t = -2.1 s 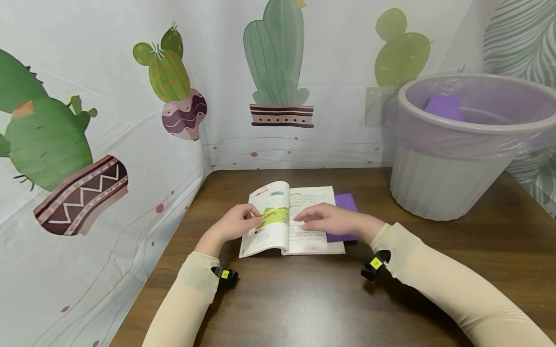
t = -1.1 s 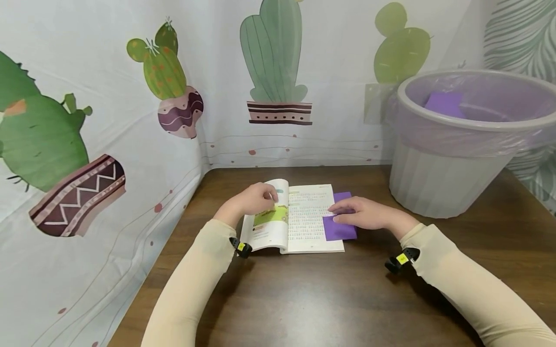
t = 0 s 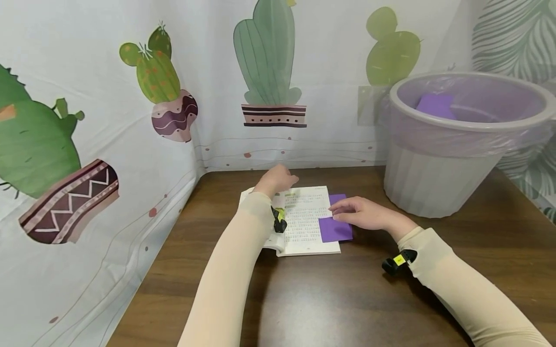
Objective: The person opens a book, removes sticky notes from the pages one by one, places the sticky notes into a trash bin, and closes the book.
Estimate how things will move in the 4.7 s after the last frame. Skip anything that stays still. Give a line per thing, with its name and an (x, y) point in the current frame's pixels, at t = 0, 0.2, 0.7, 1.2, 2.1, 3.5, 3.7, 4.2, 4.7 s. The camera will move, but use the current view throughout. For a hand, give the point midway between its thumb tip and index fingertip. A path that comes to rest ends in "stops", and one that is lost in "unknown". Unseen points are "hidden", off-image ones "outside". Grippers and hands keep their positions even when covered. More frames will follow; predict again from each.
left hand: (288, 181) (296, 180) (304, 189) (305, 199) stops
right hand: (326, 213) (326, 213) (327, 216) (330, 217) (331, 217) (326, 225) (326, 227) (326, 230) (326, 235)

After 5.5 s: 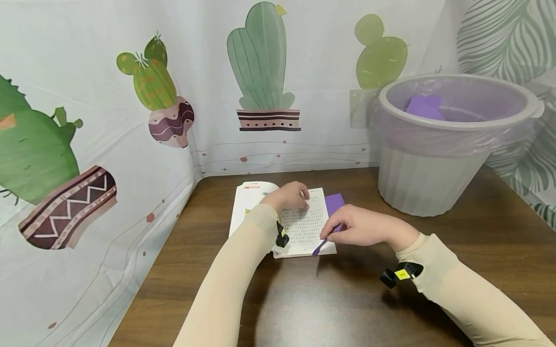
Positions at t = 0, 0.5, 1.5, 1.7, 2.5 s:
purple sticky note: (326, 241) (329, 239) (327, 209) (329, 198) (372, 108)
right hand: (319, 239) (320, 233) (324, 200) (327, 189) (368, 96)

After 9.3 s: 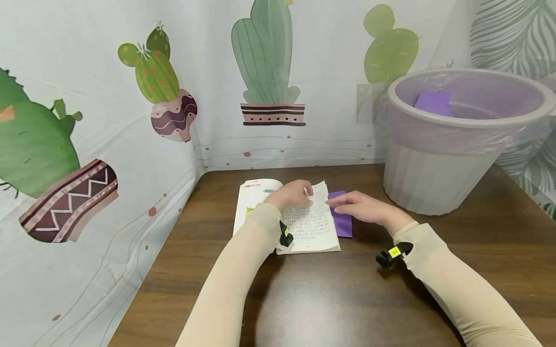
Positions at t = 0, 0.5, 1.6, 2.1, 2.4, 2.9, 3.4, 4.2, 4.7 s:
left hand: (306, 200) (306, 200) (306, 199) (304, 191) (300, 194) (283, 206) (267, 217) (268, 220) unknown
right hand: (324, 207) (319, 216) (313, 228) (312, 227) (313, 227) (313, 227) (313, 227) (315, 225) (316, 221)

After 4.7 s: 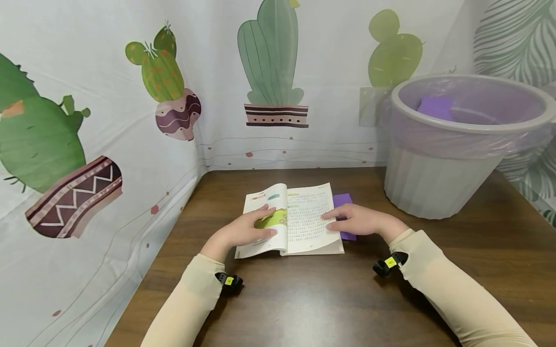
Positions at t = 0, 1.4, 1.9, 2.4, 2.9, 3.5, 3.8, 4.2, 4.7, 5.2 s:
right hand: (318, 222) (324, 201) (316, 190) (295, 190) (279, 192) (270, 198) (269, 202) (271, 207) (270, 213) (268, 219)

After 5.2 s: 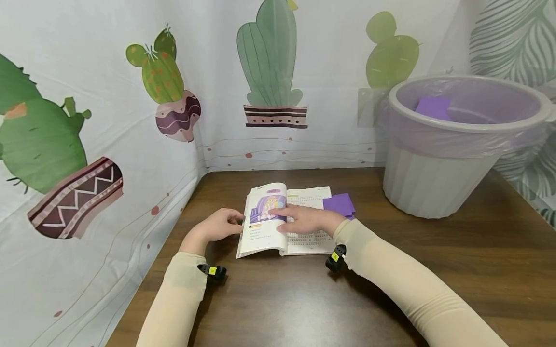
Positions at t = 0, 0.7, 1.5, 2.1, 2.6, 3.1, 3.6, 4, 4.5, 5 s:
left hand: (239, 223) (242, 224) (250, 222) (252, 222) (255, 221) (256, 216) (267, 204) (278, 197) (294, 181) (305, 181)
right hand: (268, 219) (268, 220) (270, 219) (288, 230) (315, 216) (327, 209) (331, 206) stops

